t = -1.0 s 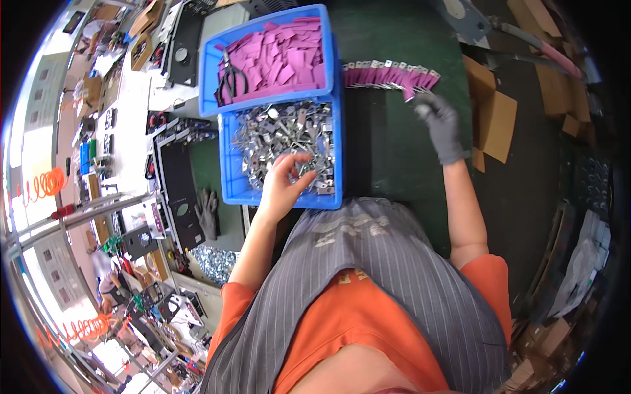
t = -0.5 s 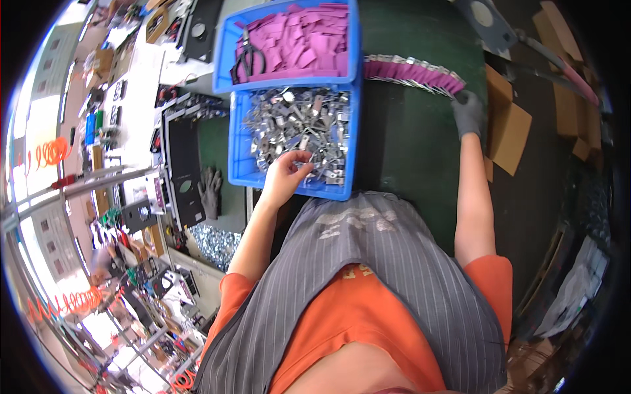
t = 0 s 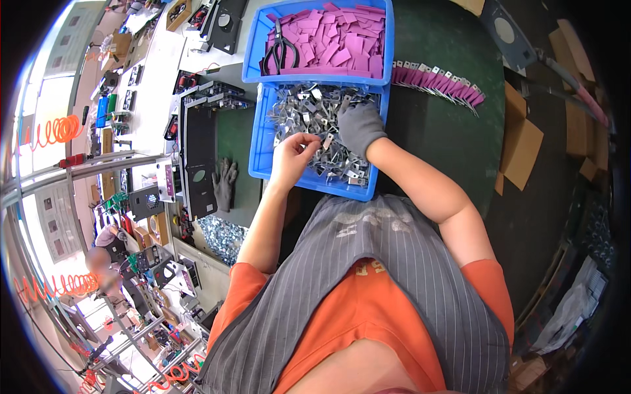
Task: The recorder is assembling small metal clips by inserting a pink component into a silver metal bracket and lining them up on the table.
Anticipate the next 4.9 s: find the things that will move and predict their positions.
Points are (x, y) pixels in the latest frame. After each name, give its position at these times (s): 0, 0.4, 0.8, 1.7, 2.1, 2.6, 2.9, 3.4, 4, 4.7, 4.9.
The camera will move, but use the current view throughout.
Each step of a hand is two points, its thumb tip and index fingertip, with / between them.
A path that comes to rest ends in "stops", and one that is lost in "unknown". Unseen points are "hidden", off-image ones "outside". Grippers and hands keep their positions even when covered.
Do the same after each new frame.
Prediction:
silver metal bracket: hidden (345, 101) (342, 148) (394, 152) (396, 162) (395, 142) (487, 108) (480, 99) stops
pink sleeve: hidden hidden (321, 53) (364, 136) (368, 149) (389, 137) (489, 105) (481, 97) stops
left hand: (319, 144)/(319, 142) (322, 87)/(318, 85) (332, 56)/(324, 54) (368, 142)/(361, 133) (371, 158)/(375, 141) (375, 157)/(377, 143) (350, 166)/(352, 152) (322, 151)/(320, 142) (308, 149)/(308, 144) (314, 54)/(306, 52) (295, 56)/(296, 50)
right hand: (344, 115)/(351, 114) (346, 126)/(347, 124) (347, 160)/(346, 152) (432, 165)/(421, 160) (434, 164)/(424, 159) (425, 141)/(420, 132) (491, 118)/(492, 114) (451, 108)/(454, 99) (355, 155)/(354, 151) (353, 146)/(346, 141) (357, 143)/(347, 136)

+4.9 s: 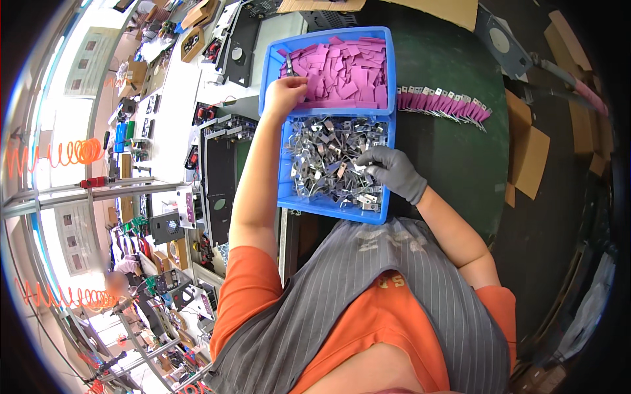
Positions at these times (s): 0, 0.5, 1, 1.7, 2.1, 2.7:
silver metal bracket: (357, 164) (367, 166) (404, 178) (403, 187) (452, 130) (486, 118)
pink sleeve: (307, 87) (350, 121) (374, 163) (391, 187) (448, 127) (486, 116)
left hand: (308, 88)/(309, 81) (345, 124)/(342, 120) (374, 166)/(365, 164) (391, 197)/(396, 182) (384, 183)/(382, 157) (363, 187)/(360, 172)
right hand: (370, 170)/(361, 164) (398, 175)/(390, 172) (438, 212)/(431, 212) (427, 176)/(413, 170) (470, 142)/(466, 133) (486, 125)/(487, 119)

